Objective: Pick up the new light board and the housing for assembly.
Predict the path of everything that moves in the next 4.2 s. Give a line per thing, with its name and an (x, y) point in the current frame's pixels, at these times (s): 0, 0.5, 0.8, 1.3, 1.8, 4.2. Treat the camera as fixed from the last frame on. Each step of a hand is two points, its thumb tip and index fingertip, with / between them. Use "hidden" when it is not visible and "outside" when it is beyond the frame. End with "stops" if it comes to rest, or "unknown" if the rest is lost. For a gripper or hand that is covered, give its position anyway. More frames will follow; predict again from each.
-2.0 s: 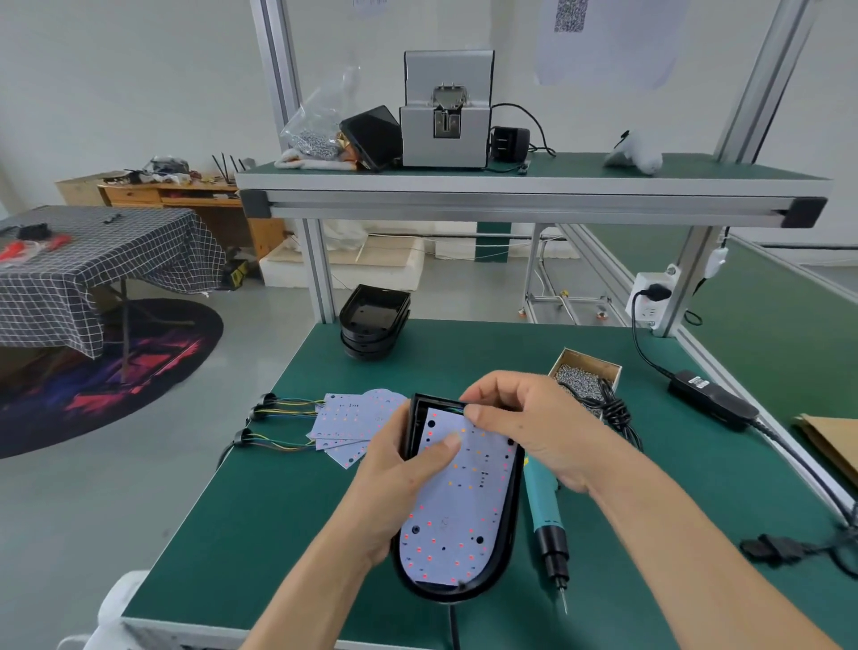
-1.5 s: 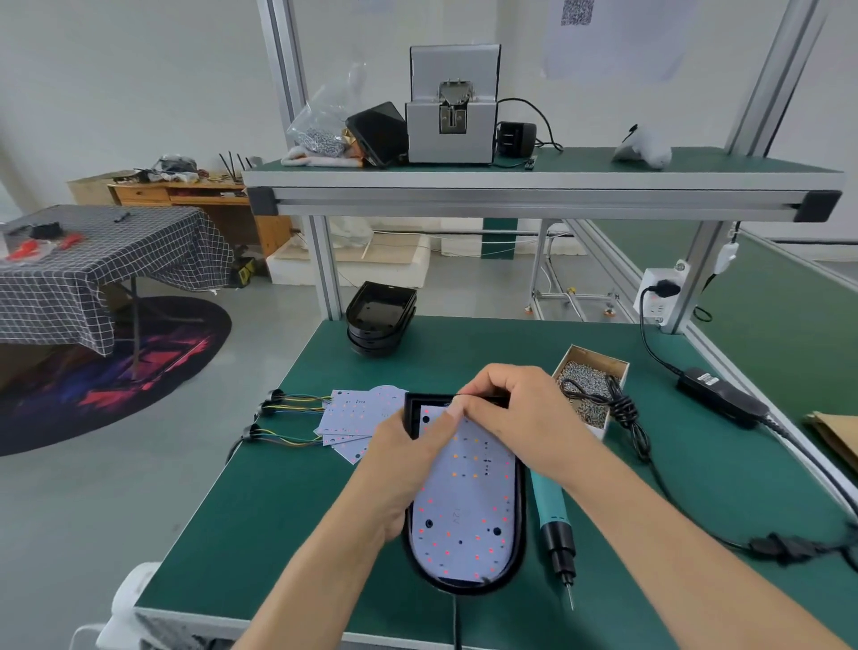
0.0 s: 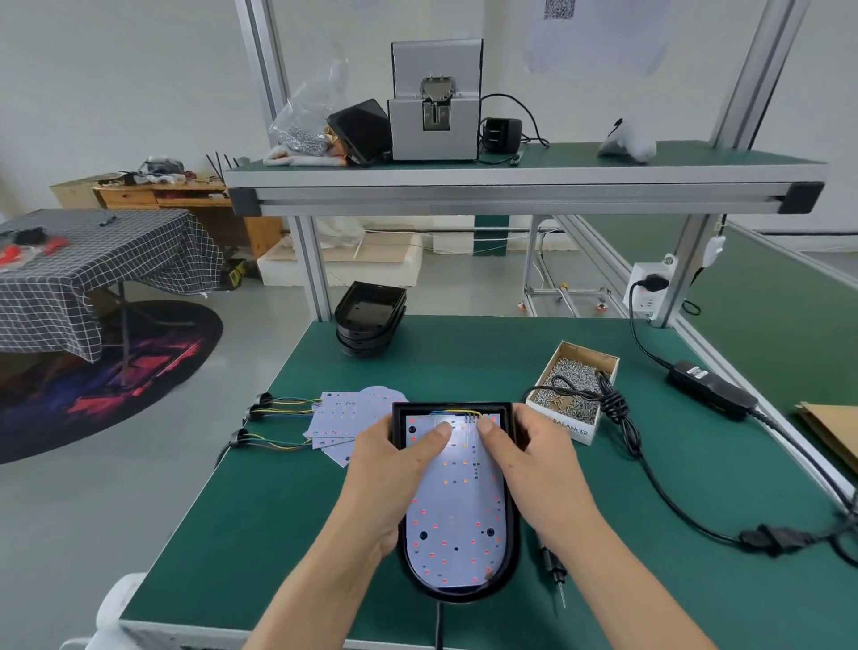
black lamp housing: (456, 501) (457, 495) (485, 466) (498, 486) (503, 496) (473, 430)
white LED light board: (456, 500) (455, 494) (481, 469) (494, 490) (500, 500) hidden
left hand: (446, 425)/(446, 424) (443, 421)/(445, 422) (411, 398)/(451, 406) (439, 420)/(455, 416) (455, 426)/(474, 416) (426, 396)/(431, 393)

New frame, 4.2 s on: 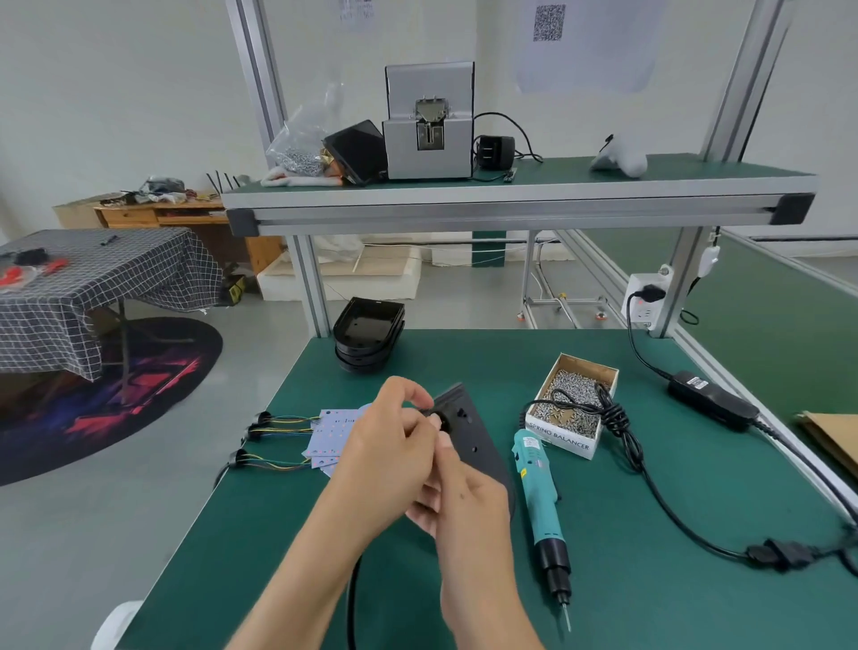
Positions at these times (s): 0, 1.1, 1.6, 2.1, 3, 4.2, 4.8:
black lamp housing: (472, 449) (413, 457) (416, 454) (426, 450) (458, 424) (487, 479) (491, 470)
left hand: (424, 415)/(429, 412) (422, 457)/(419, 453) (434, 489)/(431, 480) (445, 502)/(441, 495) (410, 433)/(414, 460) (444, 448)/(441, 440) (441, 430)/(443, 457)

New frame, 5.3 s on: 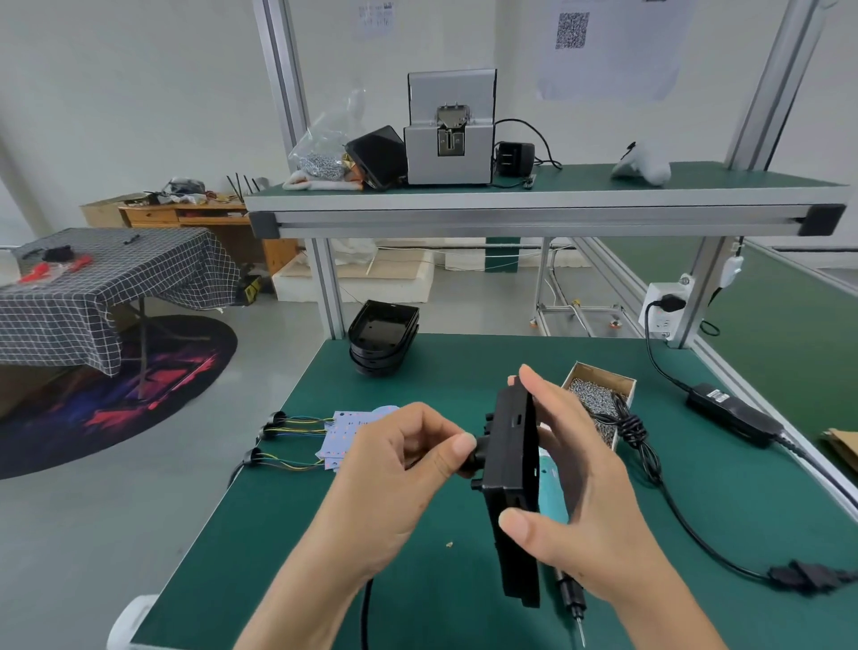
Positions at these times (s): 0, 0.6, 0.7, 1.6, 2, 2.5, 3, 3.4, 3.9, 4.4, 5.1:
black lamp housing: (512, 488) (507, 520) (503, 516) (490, 495) (505, 521) (508, 529) (513, 531) (507, 528) (511, 531) (499, 527) (502, 481)
left hand: (475, 433)/(464, 450) (469, 443)/(463, 432) (465, 440)/(463, 432) (449, 426)/(461, 424) (458, 427)/(457, 401) (457, 448)/(467, 420) (470, 458)/(470, 422) (470, 455)/(474, 414) (482, 451)/(486, 418) (461, 441)/(472, 426) (467, 480)/(457, 419)
right hand: (497, 503)/(518, 375) (509, 450)/(495, 388) (504, 458)/(499, 388) (479, 481)/(499, 363) (499, 454)/(490, 390) (506, 463)/(482, 409) (518, 472)/(485, 408) (504, 466)/(477, 405) (521, 464)/(480, 408) (486, 458)/(505, 380) (487, 394)/(530, 365)

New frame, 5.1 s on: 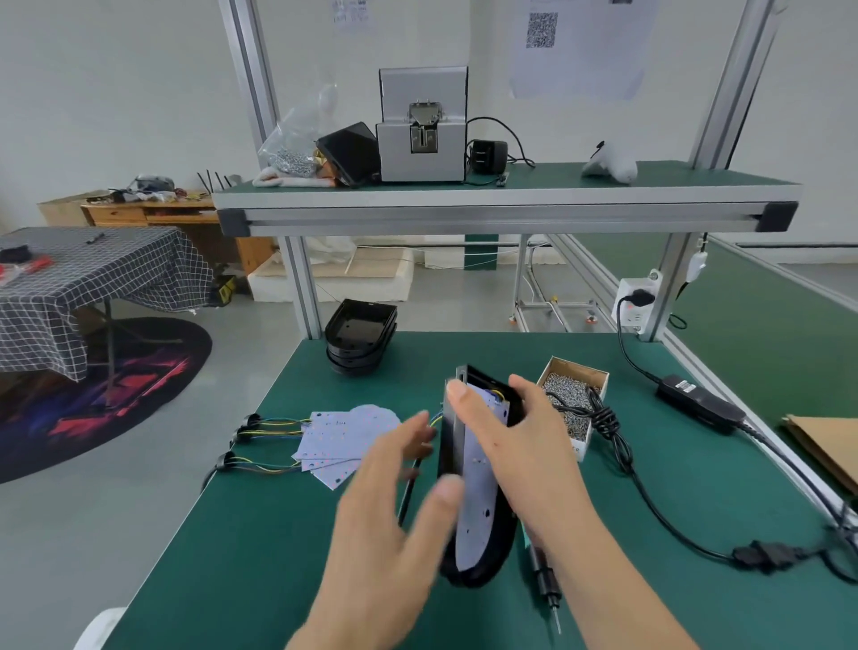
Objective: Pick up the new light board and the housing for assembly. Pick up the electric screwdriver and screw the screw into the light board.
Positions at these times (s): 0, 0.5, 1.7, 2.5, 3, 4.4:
black lamp housing: (479, 476) (434, 458) (460, 473) stops
white LED light board: (477, 476) (435, 459) (458, 467) stops
teal electric screwdriver: (535, 547) (535, 547) (665, 426) (659, 438) (657, 441) (654, 412)
left hand: (441, 477)/(432, 416) (419, 449)/(426, 441) (559, 414)/(562, 418) (563, 423)/(563, 416) (556, 388)/(555, 403) (502, 477)/(503, 475)
right hand: (460, 390)/(504, 360) (543, 431)/(538, 432) (632, 429)/(631, 412) (636, 439)/(611, 432) (633, 439)/(610, 435) (673, 397)/(617, 381)

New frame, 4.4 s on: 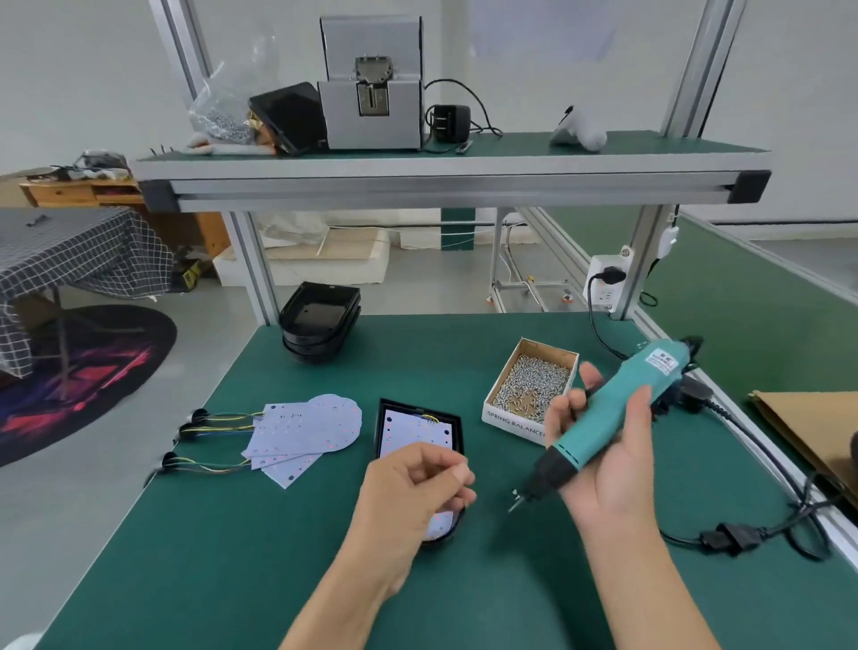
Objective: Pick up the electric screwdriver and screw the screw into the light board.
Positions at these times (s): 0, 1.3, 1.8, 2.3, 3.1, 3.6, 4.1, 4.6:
teal electric screwdriver: (610, 414) hidden hidden (567, 372) (523, 370) (520, 370) (513, 371) (508, 369)
small silver screw: hidden (474, 477) (477, 467) (456, 435) (446, 440) stops
left hand: (460, 475)/(461, 474) (468, 487)/(463, 485) (472, 475)/(474, 474) (379, 451)/(367, 452) (405, 462)/(379, 466) stops

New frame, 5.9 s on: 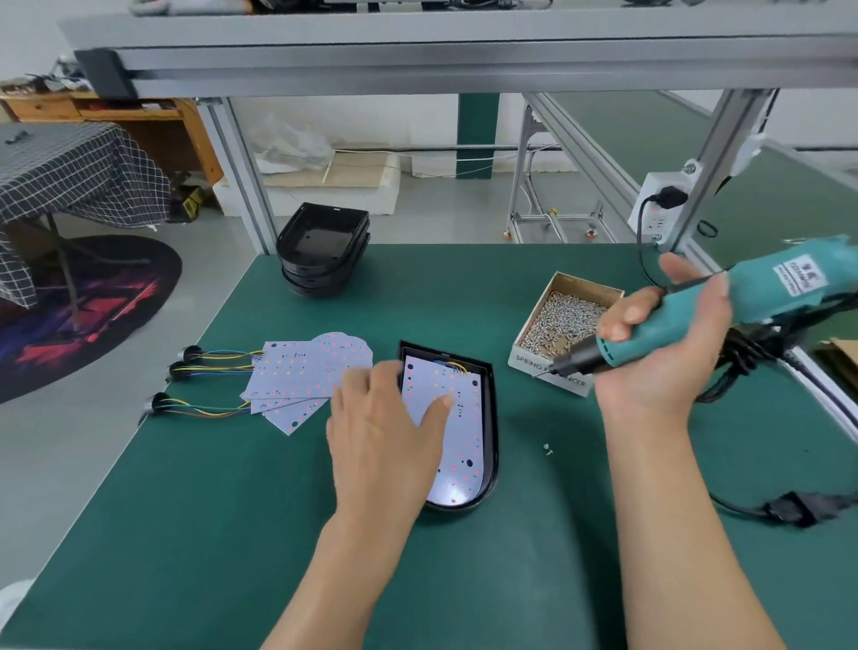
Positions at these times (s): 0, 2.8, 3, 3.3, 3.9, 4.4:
teal electric screwdriver: (700, 310) hidden (600, 313) (548, 300) (546, 295) (537, 287)
small silver screw: hidden hidden (450, 367) (422, 376) stops
left hand: (446, 395)/(402, 369) (467, 376)/(446, 366) (405, 388)/(367, 383) (422, 409)/(403, 427) stops

